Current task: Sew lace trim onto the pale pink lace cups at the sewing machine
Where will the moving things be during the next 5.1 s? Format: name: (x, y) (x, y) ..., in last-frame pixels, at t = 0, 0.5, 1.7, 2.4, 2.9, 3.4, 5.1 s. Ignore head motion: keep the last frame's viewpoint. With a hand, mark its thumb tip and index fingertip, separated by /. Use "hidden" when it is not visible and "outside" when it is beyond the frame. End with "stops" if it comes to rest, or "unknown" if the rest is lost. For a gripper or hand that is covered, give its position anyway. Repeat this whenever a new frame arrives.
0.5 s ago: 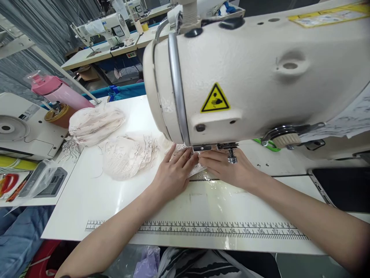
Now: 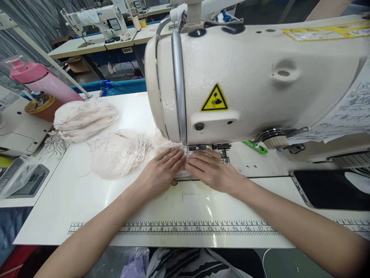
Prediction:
pale pink lace cup: (175, 158) (173, 156) (169, 149) (172, 152) (174, 157) (176, 159) (178, 159)
left hand: (174, 168)/(187, 158) (178, 168)/(186, 155) (184, 167)/(188, 153) (181, 163)/(185, 164) (179, 170)/(178, 175) (182, 176)/(189, 163) (179, 168)/(187, 153)
right hand: (196, 162)/(189, 166) (197, 163)/(190, 167) (204, 157)/(195, 155) (199, 162)/(188, 164) (194, 171)/(189, 172) (195, 177)/(189, 181) unknown

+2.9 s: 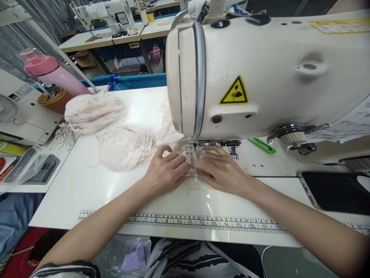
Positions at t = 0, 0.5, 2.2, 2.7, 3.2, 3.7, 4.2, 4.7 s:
pale pink lace cup: (180, 152) (182, 154) (184, 155) (182, 155) (177, 149) (176, 147) stops
left hand: (185, 165)/(184, 170) (188, 172)/(196, 159) (185, 164)/(193, 149) (191, 165)/(196, 149) (188, 164)/(191, 162) (185, 159)/(191, 157) (189, 164)/(194, 152) (191, 163)/(195, 151)
right hand: (200, 167)/(195, 168) (201, 173)/(195, 177) unknown

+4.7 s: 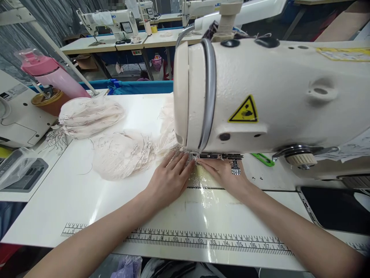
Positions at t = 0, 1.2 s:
right hand: (203, 160)/(195, 162) (201, 169)/(194, 162)

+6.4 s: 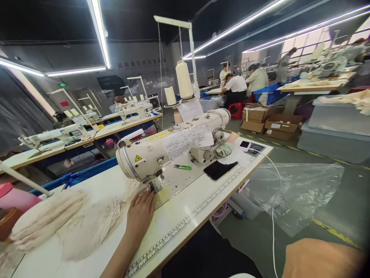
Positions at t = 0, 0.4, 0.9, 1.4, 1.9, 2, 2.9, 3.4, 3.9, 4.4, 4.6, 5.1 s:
pale pink lace cup: hidden hidden hidden hidden hidden hidden (78, 228) (74, 233) (152, 220) (154, 215) stops
left hand: (154, 199)/(156, 192) (152, 199)/(155, 192) (152, 199)/(155, 192) (132, 200)/(134, 193) (101, 217)/(104, 217) (99, 217)/(102, 218) (82, 211)/(77, 217) (75, 205)/(70, 211) (148, 198)/(150, 196) (156, 202)/(156, 190) stops

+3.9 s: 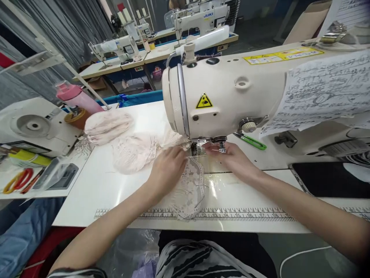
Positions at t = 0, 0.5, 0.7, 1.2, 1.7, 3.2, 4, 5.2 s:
pale pink lace cup: (186, 188) (189, 180) (189, 178) (188, 179) (188, 176) (190, 162) (188, 163) (182, 162)
left hand: (188, 159)/(191, 157) (196, 167)/(199, 153) (195, 166)/(197, 152) (195, 165)/(197, 152) (195, 164)/(197, 151) (189, 167)/(194, 170) (188, 172)/(196, 171) (180, 171)/(188, 166)
right hand: (206, 149)/(203, 148) (209, 158)/(196, 151) (205, 155)/(195, 148) (209, 156)/(196, 150) (213, 155)/(195, 149) (203, 168)/(198, 163) (205, 166)/(199, 167) (199, 164)/(194, 166)

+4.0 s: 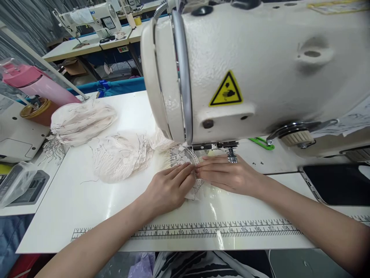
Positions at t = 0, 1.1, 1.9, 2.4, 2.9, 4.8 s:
pale pink lace cup: (185, 170) (177, 168) (178, 161) (181, 160) stops
left hand: (186, 182)/(194, 180) (175, 178)/(185, 173) (174, 171)/(186, 164) (184, 168)/(193, 155) (187, 167)/(193, 153) (179, 168)/(190, 154)
right hand: (206, 175)/(199, 176) (199, 171)/(193, 173) (203, 163)/(192, 164) (210, 155)/(200, 162) (207, 156)/(197, 156) unknown

